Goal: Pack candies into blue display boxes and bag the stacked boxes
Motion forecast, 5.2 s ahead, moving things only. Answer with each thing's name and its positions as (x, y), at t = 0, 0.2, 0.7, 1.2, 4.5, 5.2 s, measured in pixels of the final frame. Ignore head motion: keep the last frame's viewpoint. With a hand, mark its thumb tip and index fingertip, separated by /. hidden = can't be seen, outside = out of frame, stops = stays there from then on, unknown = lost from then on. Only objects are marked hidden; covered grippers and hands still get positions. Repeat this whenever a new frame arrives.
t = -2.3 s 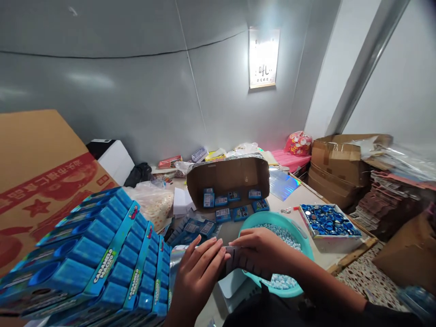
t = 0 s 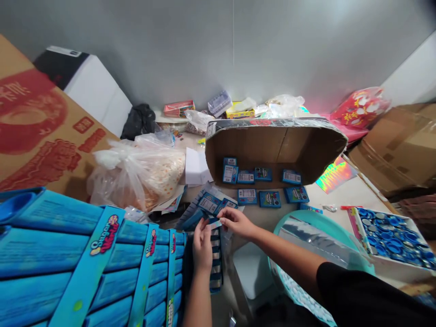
silver holographic sticker sheet: (322, 247) (322, 247) (322, 247) (322, 247) hidden outside
silver sticker strip: hidden hidden hidden hidden (291, 324) outside
left hand: (206, 226)/(206, 220) (209, 224)/(213, 227) (207, 221)/(209, 223) (203, 222)/(200, 219) outside outside
right hand: (218, 221)/(219, 219) (216, 222)/(217, 220) (217, 221)/(221, 221) (223, 225)/(229, 229) unknown

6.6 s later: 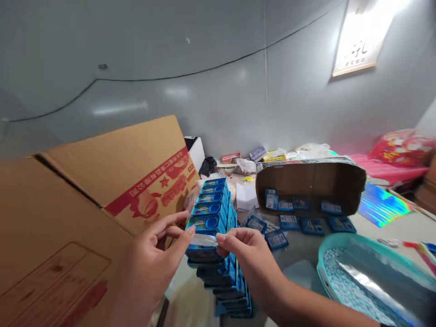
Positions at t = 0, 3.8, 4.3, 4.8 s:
silver holographic sticker sheet: (385, 286) (355, 272) (414, 287) (414, 287)
silver sticker strip: hidden hidden (278, 269) (267, 255)
left hand: (194, 226)/(185, 214) (352, 295)/(367, 308) (269, 268)/(245, 251) (255, 256)/(229, 235)
right hand: (217, 234)/(221, 252) (380, 276)/(362, 271) (344, 257)/(327, 238) (282, 251)/(270, 240)

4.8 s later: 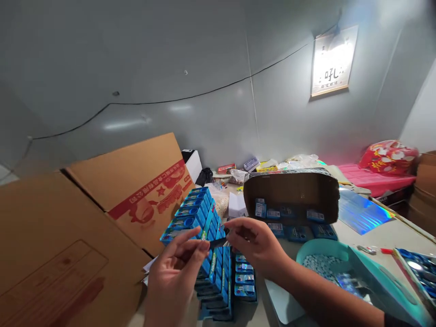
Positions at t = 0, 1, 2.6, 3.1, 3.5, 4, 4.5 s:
silver holographic sticker sheet: (371, 285) (371, 285) (333, 280) (339, 303) (331, 283) (309, 275) (325, 287)
silver sticker strip: (217, 243) (186, 224) hidden hidden hidden hidden hidden
left hand: (205, 241)/(195, 229) (184, 217)/(178, 209) unknown
right hand: (225, 238)/(223, 233) (191, 221)/(208, 220) (321, 297)/(324, 299) (340, 293)/(342, 293) (338, 281)/(327, 268) (303, 270)/(291, 270) (302, 267)/(293, 266)

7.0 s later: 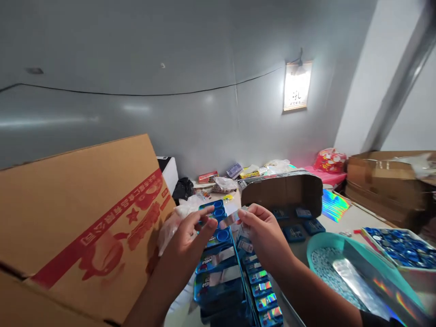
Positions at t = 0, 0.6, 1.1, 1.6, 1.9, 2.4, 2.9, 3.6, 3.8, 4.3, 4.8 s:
silver sticker strip: (230, 220) (222, 224) (217, 225) (218, 237) (233, 233) (235, 243) (247, 239) (226, 229) (221, 229) (222, 236) (218, 240)
left hand: (213, 220)/(213, 213) (216, 220)/(215, 236) (201, 223)/(201, 216) (178, 227)/(187, 224) (226, 252)/(235, 235) (222, 260)/(238, 251) (232, 261)/(250, 256) (227, 220)/(211, 227) (219, 220)/(200, 212) (215, 231)/(207, 218) unknown
right hand: (239, 211)/(245, 224) (225, 219)/(229, 204) (232, 214)/(227, 218) (239, 216)/(231, 225) (237, 232)/(209, 250) (254, 233)/(236, 267) (276, 225)/(244, 254) (232, 230)/(228, 233) (232, 228)/(226, 220) (231, 233)/(239, 226) (232, 242)/(235, 243)

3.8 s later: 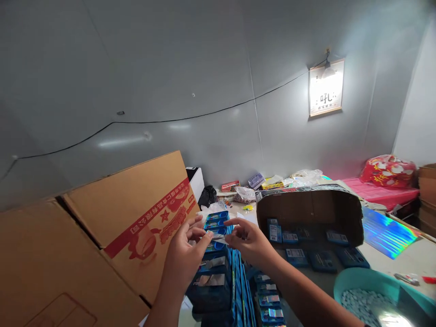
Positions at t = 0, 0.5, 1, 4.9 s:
silver holographic sticker sheet: (417, 307) hidden hidden outside
silver sticker strip: (218, 238) (219, 245) (218, 248) hidden
left hand: (213, 230)/(203, 220) (213, 239)/(210, 226) unknown
right hand: (224, 239)/(223, 230) (225, 243)/(236, 239) (227, 253)/(235, 254) (383, 315)/(392, 300)

